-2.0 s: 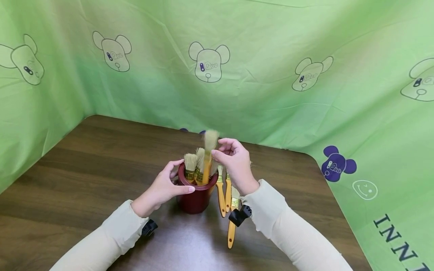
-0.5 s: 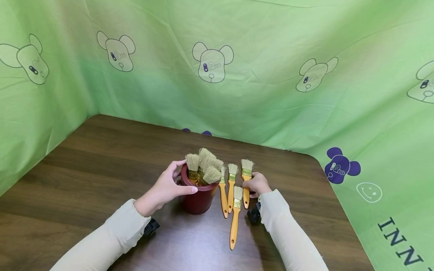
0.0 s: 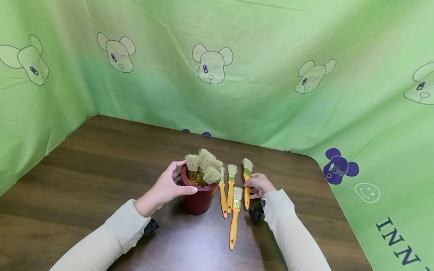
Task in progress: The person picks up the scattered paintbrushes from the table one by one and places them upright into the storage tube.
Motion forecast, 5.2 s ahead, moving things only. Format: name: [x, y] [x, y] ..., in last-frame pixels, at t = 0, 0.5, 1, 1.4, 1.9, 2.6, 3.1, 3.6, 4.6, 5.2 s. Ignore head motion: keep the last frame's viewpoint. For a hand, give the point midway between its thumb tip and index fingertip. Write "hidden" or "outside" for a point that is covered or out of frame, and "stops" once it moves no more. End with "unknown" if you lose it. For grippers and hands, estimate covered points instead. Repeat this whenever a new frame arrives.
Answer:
yellow-handled paintbrush: [247, 180] [251, 166] [252, 156] [250, 155] [244, 152] [226, 135] [213, 139] [209, 146] [205, 149] [195, 169]
right hand: [257, 182] [263, 167] [263, 157] [259, 155] [252, 150] [238, 132] [226, 134] [221, 142] [218, 147] [243, 146]

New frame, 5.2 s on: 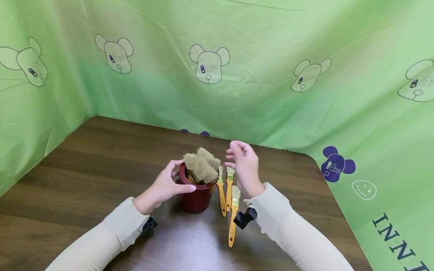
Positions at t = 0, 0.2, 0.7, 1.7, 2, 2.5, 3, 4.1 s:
yellow-handled paintbrush: [234, 213] [234, 213] [234, 213] [237, 214] [237, 214] [239, 215] [240, 211] [239, 183]
right hand: [240, 145] [249, 163] [248, 203] [248, 209] [249, 210] [250, 209] [251, 206] [251, 180]

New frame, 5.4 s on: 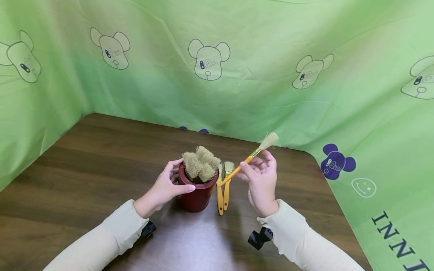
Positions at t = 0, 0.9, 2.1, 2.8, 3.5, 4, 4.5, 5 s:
yellow-handled paintbrush: [250, 158] [245, 153] [228, 160] [206, 166] hidden hidden hidden hidden
right hand: [262, 157] [259, 150] [241, 158] [245, 160] [241, 177] [238, 180] [238, 186] [240, 188]

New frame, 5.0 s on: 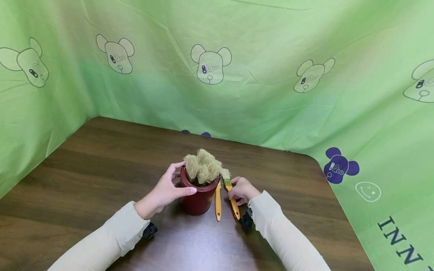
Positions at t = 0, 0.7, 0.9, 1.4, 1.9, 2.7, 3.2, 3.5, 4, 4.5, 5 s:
yellow-handled paintbrush: [231, 193] [234, 185] [233, 184] [234, 176] [247, 150] [258, 134] [232, 134] [222, 145] [221, 158] stops
right hand: [241, 192] [244, 186] [244, 183] [246, 176] [259, 151] [265, 136] [239, 138] [228, 146] [229, 159] [229, 159] [227, 163]

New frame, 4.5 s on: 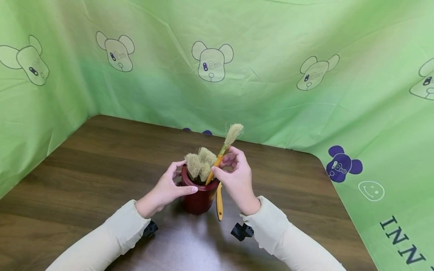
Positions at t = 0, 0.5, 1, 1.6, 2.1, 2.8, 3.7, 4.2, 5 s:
yellow-handled paintbrush: [222, 155] [220, 157] [216, 170] [210, 175] stops
yellow-handled paintbrush: [219, 193] [219, 193] [219, 193] [219, 193] [219, 193] [219, 193] [224, 196] [226, 193] [236, 179]
right hand: [231, 158] [229, 162] [227, 168] [239, 158] [231, 182] [229, 187] [231, 190] [234, 187] [247, 174]

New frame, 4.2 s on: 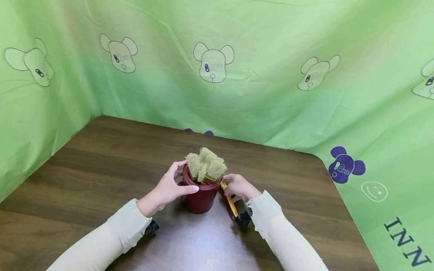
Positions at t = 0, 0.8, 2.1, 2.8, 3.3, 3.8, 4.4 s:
yellow-handled paintbrush: [227, 193] [238, 179] [253, 160] [236, 160] [227, 161] stops
right hand: [235, 187] [248, 174] [263, 158] [249, 157] [238, 161] [238, 161] [235, 162]

